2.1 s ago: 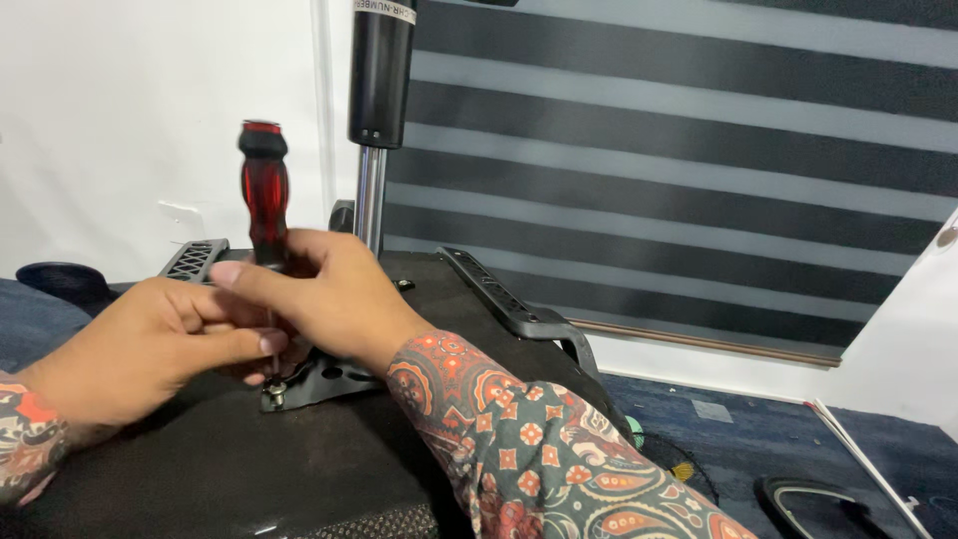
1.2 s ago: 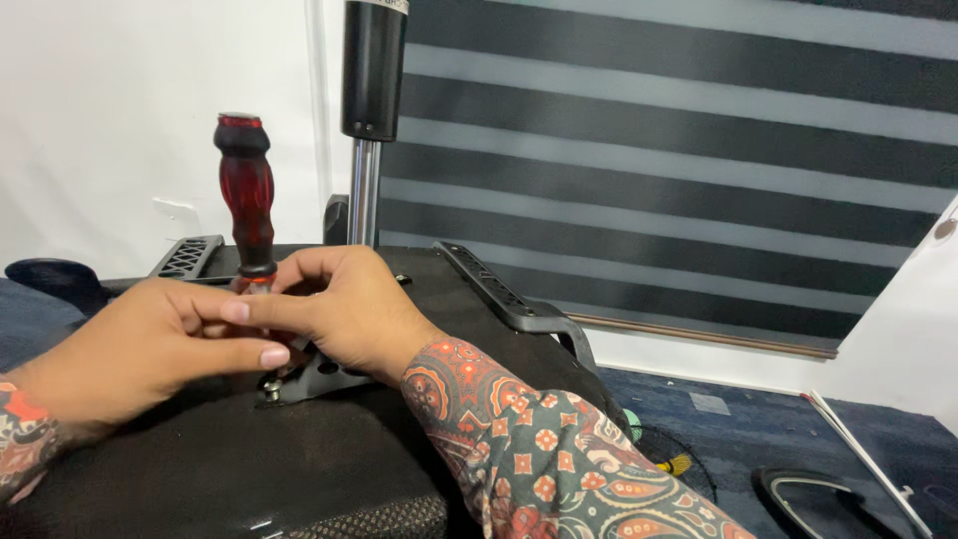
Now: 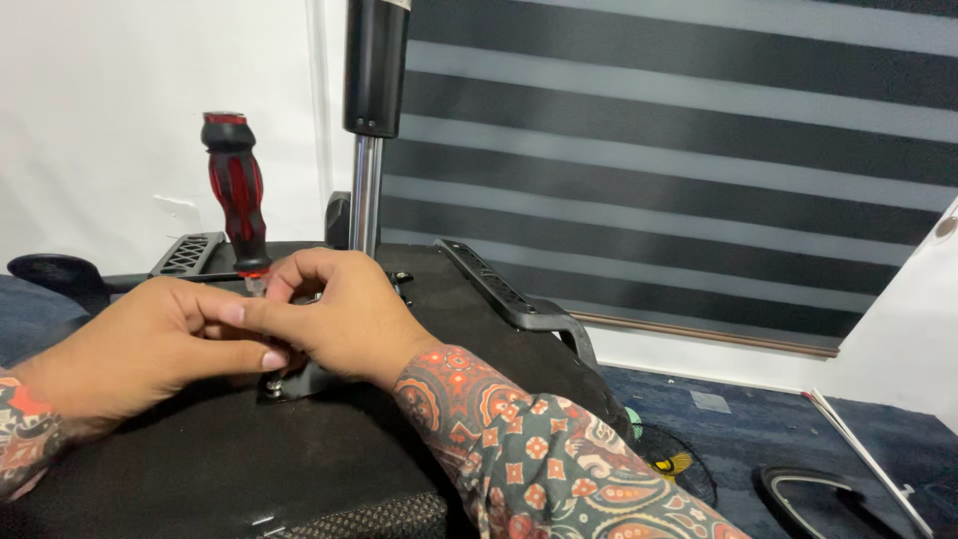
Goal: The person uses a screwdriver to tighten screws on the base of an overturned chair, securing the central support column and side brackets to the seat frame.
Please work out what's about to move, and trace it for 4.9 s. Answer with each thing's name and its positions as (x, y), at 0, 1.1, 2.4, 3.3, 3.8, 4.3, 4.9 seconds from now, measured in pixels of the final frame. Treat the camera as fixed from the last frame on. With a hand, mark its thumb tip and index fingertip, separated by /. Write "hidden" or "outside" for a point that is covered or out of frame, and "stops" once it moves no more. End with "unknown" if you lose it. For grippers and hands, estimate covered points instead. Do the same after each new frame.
red and black screwdriver: (253, 269) (258, 272) (281, 277) (259, 278) (260, 279) (261, 276) (251, 276)
left hand: (272, 355)/(286, 341) (280, 358)/(278, 359) stops
right hand: (242, 315)/(273, 314) (237, 314)/(258, 323) (253, 310)/(257, 315) (240, 324)/(262, 328) (241, 320)/(263, 322) (235, 313)/(247, 323) (243, 317)/(259, 319)

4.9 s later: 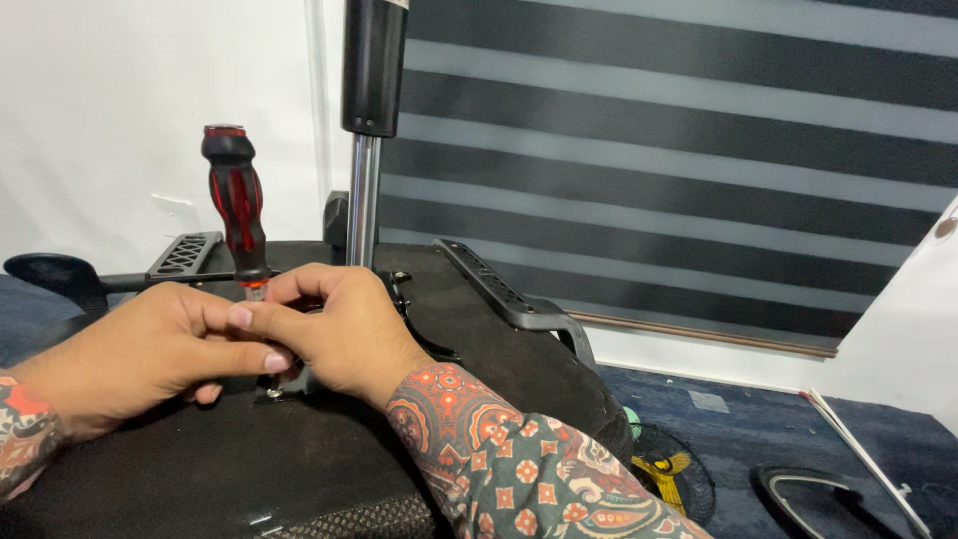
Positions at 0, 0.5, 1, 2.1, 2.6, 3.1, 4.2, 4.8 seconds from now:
red and black screwdriver: (253, 275) (255, 276) (261, 267) (267, 268) (270, 267) (266, 270) (264, 280) (272, 311)
left hand: (280, 355)/(281, 362) (288, 353)/(292, 360) (255, 288)/(265, 292) (261, 285)/(274, 308) (265, 288)/(274, 312) (261, 295)/(280, 313) (280, 321)/(293, 337) (290, 347)/(293, 357)
right hand: (246, 317)/(262, 318) (221, 221)/(208, 91) (234, 236)/(217, 110) (223, 234)/(233, 122) (243, 228)/(237, 119) (219, 230)/(242, 126) (222, 111)/(193, 163) (252, 116)/(226, 164)

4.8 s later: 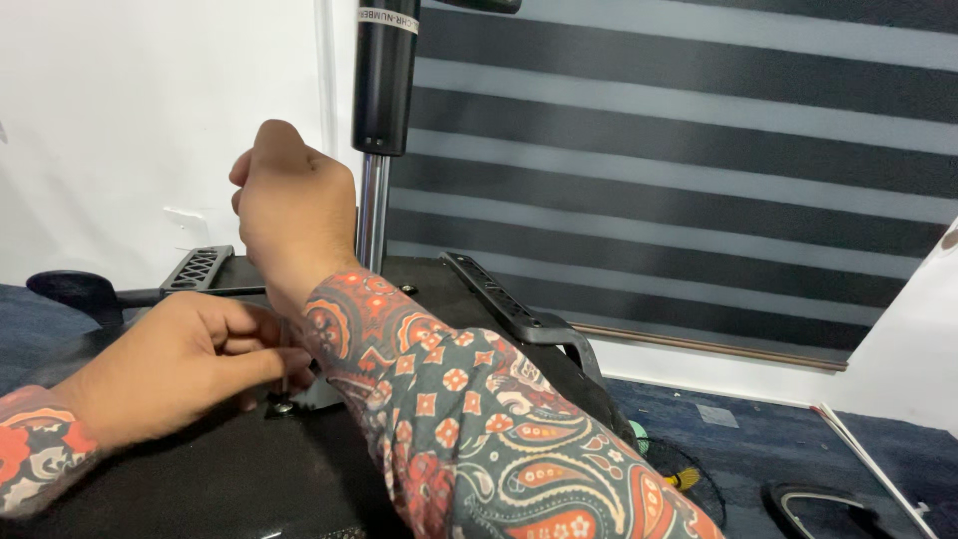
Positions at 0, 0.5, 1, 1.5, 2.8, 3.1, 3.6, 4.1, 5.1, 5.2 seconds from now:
red and black screwdriver: (281, 322) (285, 294) (284, 312) (286, 292) (458, 264) (469, 273) (490, 302) (493, 304) (507, 309) (509, 307)
small silver screw: hidden hidden hidden hidden (407, 334) (407, 334) hidden hidden (423, 350) (424, 350)
left hand: (298, 358)/(301, 367) (297, 361)/(306, 365) (296, 358)/(307, 363) (282, 332)/(295, 338) (319, 379)/(319, 349) (370, 393)/(386, 353) (427, 396)/(410, 352) (424, 392)/(412, 352) (401, 370)/(421, 338) (404, 371)/(424, 340)
right hand: (267, 136)/(241, 181) (245, 131)/(208, 182) (263, 134)/(240, 180) (264, 107)/(242, 172) (513, 139)/(489, 178) (536, 159)/(508, 192) (574, 226)/(544, 246) (576, 233)/(545, 253) (594, 234)/(566, 254) (596, 235)/(568, 255)

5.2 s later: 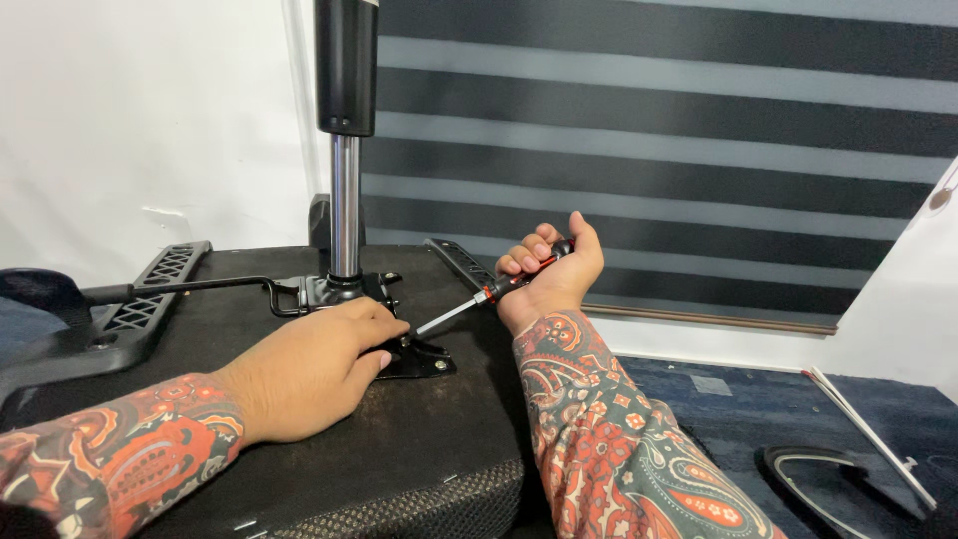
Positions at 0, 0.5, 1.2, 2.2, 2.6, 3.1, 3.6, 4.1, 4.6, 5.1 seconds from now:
red and black screwdriver: (493, 290) (494, 294) (491, 296) (477, 290) (475, 290) (455, 272) (492, 271) (465, 263) (465, 268) (443, 268)
small silver screw: (406, 337) (400, 344) (392, 354) (378, 344) (375, 342) (355, 312) (351, 323) (360, 335) stops
left hand: (384, 359)/(405, 327) (389, 359)/(402, 341) (388, 356)/(393, 341) (380, 348)/(375, 335) (382, 347)/(374, 334) (355, 321)/(350, 305) (355, 330)/(355, 314) (367, 345)/(364, 336) stops
right hand: (578, 213)/(550, 234) (578, 215)/(548, 235) (573, 215)/(545, 237) (571, 216)/(536, 233) (566, 217)/(532, 233) (562, 201)/(501, 222) (572, 159)/(526, 202) (488, 115)/(461, 180) (489, 124)/(461, 184) (444, 130)/(428, 175)

